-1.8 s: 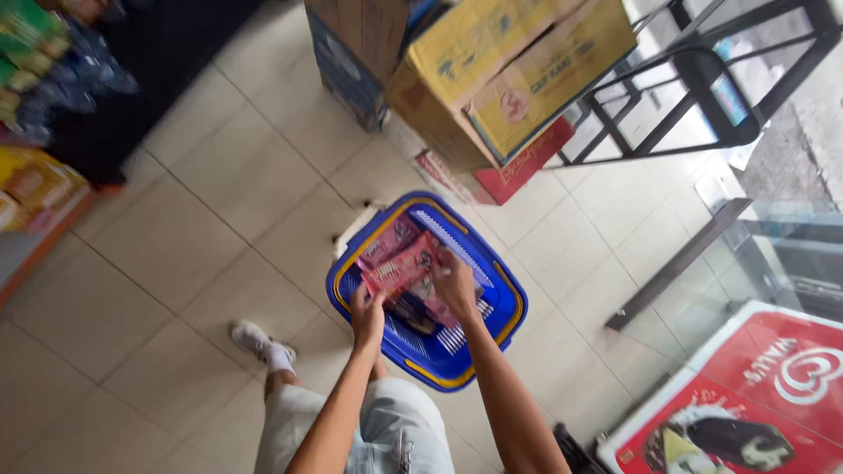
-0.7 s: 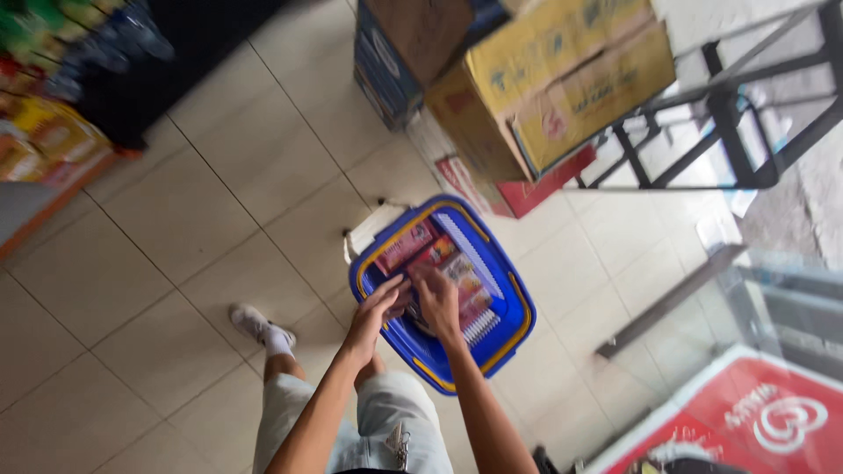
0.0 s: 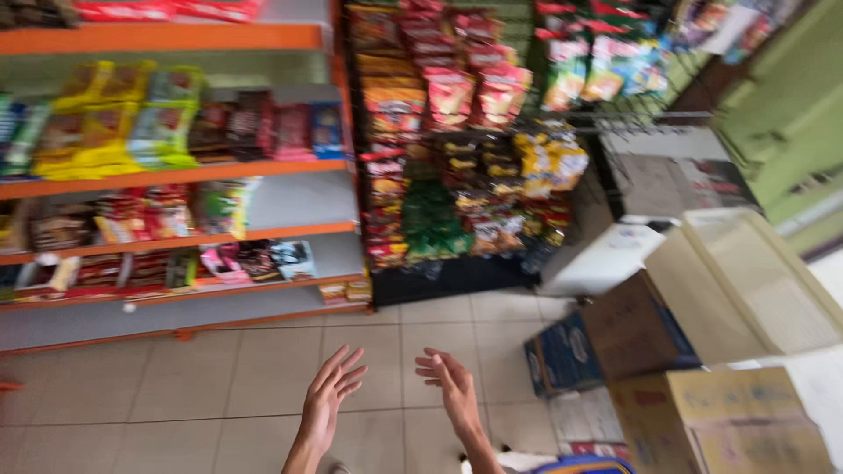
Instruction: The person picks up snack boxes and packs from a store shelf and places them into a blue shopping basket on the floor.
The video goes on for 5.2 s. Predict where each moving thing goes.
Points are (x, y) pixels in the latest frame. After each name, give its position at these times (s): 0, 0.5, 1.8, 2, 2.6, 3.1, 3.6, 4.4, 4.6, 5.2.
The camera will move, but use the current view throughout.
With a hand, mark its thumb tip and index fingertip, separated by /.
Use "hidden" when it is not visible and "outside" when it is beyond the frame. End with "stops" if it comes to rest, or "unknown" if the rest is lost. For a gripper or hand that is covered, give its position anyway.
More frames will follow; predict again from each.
pink Tango wafer pack: (292, 132) (292, 132) (293, 153) (297, 163) (302, 264) (358, 359) (497, 465) outside outside outside
left hand: (341, 368)/(350, 346) (264, 271)/(266, 255) (286, 192)/(286, 198) (283, 192)/(287, 198) (264, 279)/(268, 279) (306, 340)/(319, 337) (465, 425)/(474, 423) (552, 472)/outside outside outside
right hand: (435, 356)/(422, 352) (327, 258)/(331, 247) (309, 178)/(308, 185) (307, 189)/(309, 195) (317, 266)/(315, 263) (399, 370)/(399, 366) outside outside outside outside

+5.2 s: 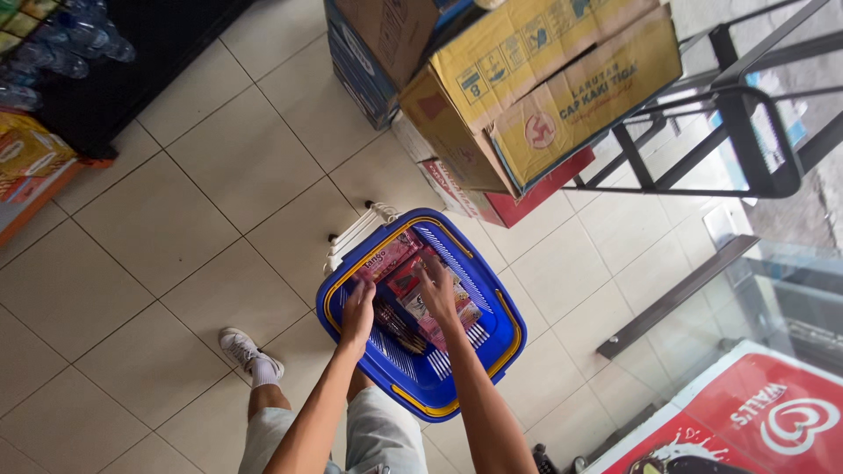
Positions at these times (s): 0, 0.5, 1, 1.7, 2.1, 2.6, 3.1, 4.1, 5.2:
pink Tango wafer pack: hidden hidden hidden hidden hidden hidden hidden outside (357, 316)
left hand: (367, 281)/(361, 276) (250, 342)/(274, 315) outside outside outside outside outside outside (314, 320)/(310, 299)
right hand: (411, 267)/(409, 253) (334, 292)/(326, 274) outside outside outside outside outside outside (423, 301)/(423, 285)

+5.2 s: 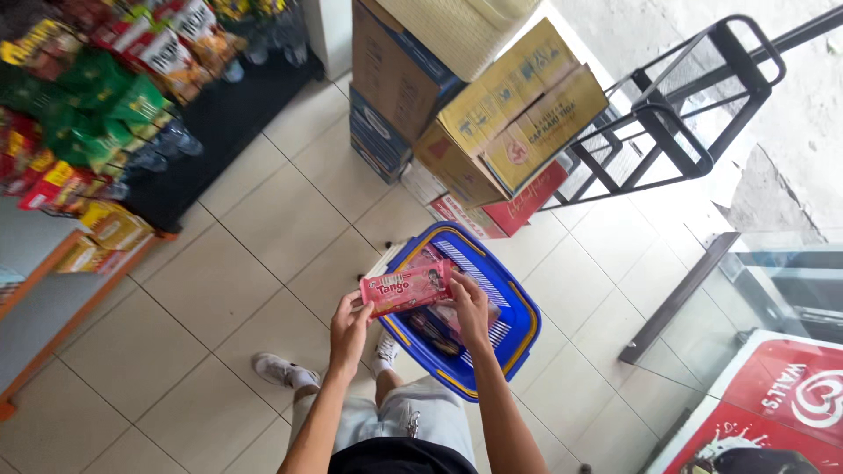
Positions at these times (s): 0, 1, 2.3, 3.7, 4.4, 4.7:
pink Tango wafer pack: (407, 287) (419, 272) hidden hidden hidden hidden
left hand: (373, 302)/(367, 291) (417, 304)/(392, 291) outside outside outside outside
right hand: (451, 280)/(449, 271) (434, 270)/(430, 252) (93, 311)/(86, 304) outside outside outside

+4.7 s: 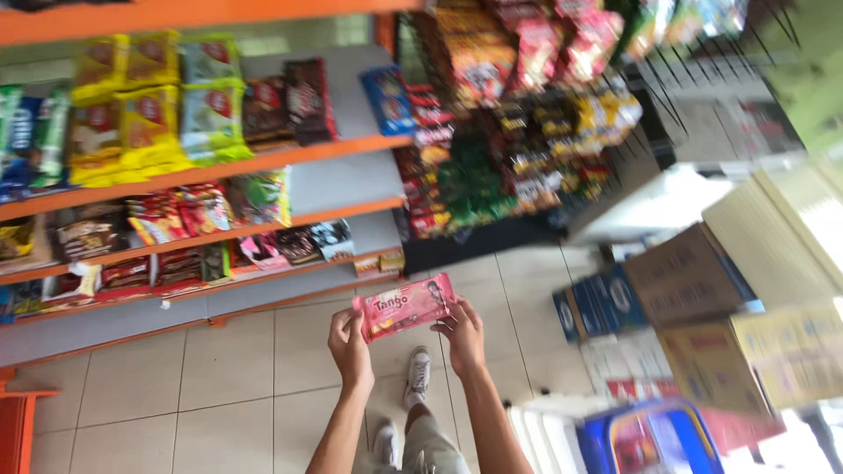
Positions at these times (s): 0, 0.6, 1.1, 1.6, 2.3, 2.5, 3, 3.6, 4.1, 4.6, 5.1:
pink Tango wafer pack: (406, 305) (573, 404) (693, 463) (660, 443) (629, 427) stops
blue Tango wafer pack: (389, 100) (389, 100) (389, 100) (389, 100) (389, 100) (389, 100) (389, 100) (389, 100) (389, 100) (400, 113) (400, 123)
left hand: (357, 313)/(358, 313) (522, 385)/(523, 374) (646, 453)/(628, 436) (636, 456)/(612, 437) (603, 436)/(582, 429) (628, 457)/(612, 450) (587, 436)/(585, 415) (421, 352)/(432, 324) (374, 231)/(386, 211) (393, 145)/(395, 150) (399, 156)/(399, 167)
right hand: (447, 302)/(446, 298) (606, 432)/(600, 421) outside (696, 448)/(678, 447) (658, 432)/(655, 421) (681, 466)/(671, 453) (677, 445)/(640, 427) (541, 315)/(504, 301) (475, 217)/(446, 206) (437, 146)/(431, 145) (425, 163)/(422, 171)

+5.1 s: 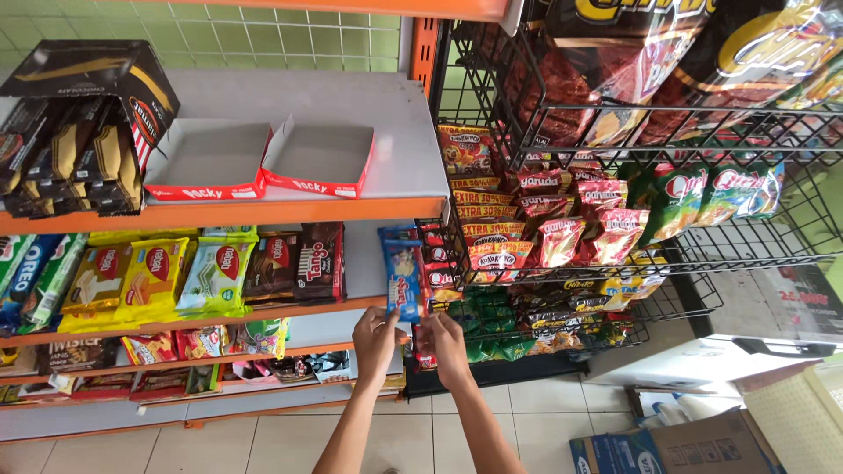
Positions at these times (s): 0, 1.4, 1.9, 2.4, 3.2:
blue Tango wafer pack: (404, 279) outside outside outside outside
left hand: (398, 311)/(399, 320) outside outside outside outside
right hand: (427, 317)/(423, 326) outside outside outside outside

